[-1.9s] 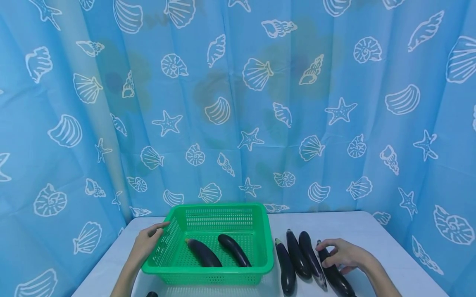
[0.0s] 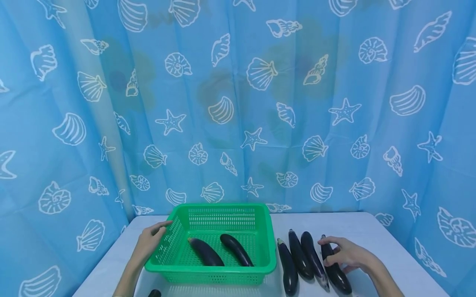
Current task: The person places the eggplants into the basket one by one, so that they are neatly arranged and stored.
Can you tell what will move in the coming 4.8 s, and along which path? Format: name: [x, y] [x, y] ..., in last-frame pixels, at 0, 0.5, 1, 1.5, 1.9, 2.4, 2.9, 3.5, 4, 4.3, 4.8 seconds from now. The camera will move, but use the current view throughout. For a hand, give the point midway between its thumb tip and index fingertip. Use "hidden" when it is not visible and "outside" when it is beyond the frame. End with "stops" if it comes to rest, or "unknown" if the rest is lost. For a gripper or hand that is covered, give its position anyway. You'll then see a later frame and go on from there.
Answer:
dark purple eggplant: [334, 269] [332, 264] [327, 260] [323, 259] [319, 259] [309, 253] [297, 247] [288, 239] [279, 235] [271, 232] [264, 232]
right hand: [321, 246] [319, 241] [316, 239] [313, 237] [309, 238] [300, 233] [288, 224] [279, 218] [271, 216] [265, 214] [258, 213]

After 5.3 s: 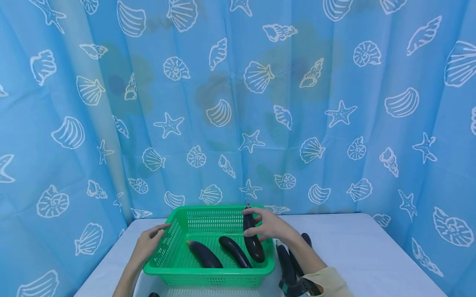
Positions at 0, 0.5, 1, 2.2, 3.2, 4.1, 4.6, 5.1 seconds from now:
dark purple eggplant: [252, 237] [244, 242] [238, 247] [230, 252] [220, 254] stops
curved dark eggplant: [236, 251] [236, 251] [236, 251] [243, 258] [253, 249] stops
right hand: [247, 218] [238, 225] [233, 231] [224, 240] [228, 245] [232, 239] [238, 229] [246, 224]

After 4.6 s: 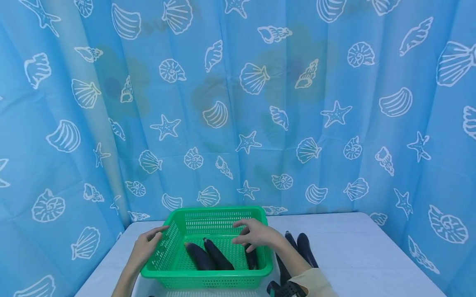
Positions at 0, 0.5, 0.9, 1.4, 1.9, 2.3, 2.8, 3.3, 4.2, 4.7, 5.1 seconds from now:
right hand: [236, 230] [244, 224] [252, 222] [264, 223] [277, 228] [283, 230] [292, 230] [299, 237] [302, 240] stops

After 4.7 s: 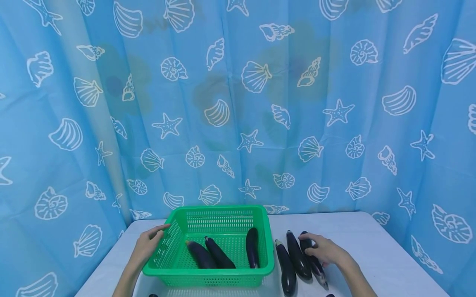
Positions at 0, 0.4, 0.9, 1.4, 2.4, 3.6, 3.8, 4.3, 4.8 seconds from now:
purple eggplant with pale streak: [312, 259] [313, 259] [313, 259] [313, 258] [313, 254] [307, 246] [305, 245] [300, 240] [293, 238]
right hand: [303, 240] [304, 240] [304, 240] [304, 240] [304, 235] [300, 228] [299, 228] [294, 223] [286, 221]

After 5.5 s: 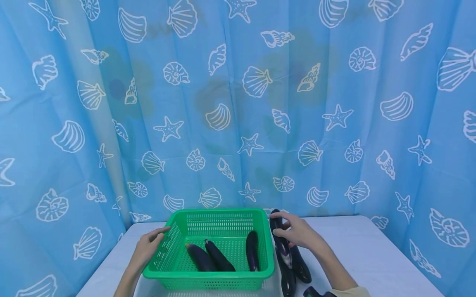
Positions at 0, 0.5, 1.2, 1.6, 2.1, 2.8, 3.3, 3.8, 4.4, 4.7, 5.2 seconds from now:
purple eggplant with pale streak: [281, 238] [272, 236] [257, 239] [250, 243] [245, 245] [240, 248] [239, 250] [237, 252] [235, 253] stops
right hand: [275, 221] [267, 218] [252, 219] [245, 224] [240, 227] [236, 233] [236, 236] [235, 237] [233, 242] stops

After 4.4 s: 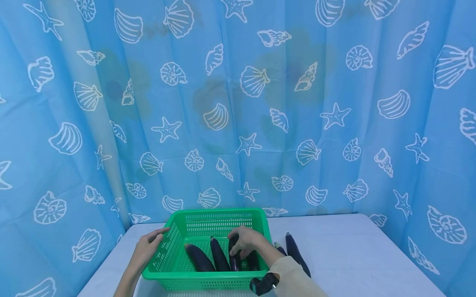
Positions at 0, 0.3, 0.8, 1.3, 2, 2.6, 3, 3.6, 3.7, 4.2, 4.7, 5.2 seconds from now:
right hand: [232, 242] [231, 244] [231, 245] [232, 245] [236, 239] [240, 236] [251, 229] [266, 227] [269, 228] [281, 234] [289, 236] [291, 239]

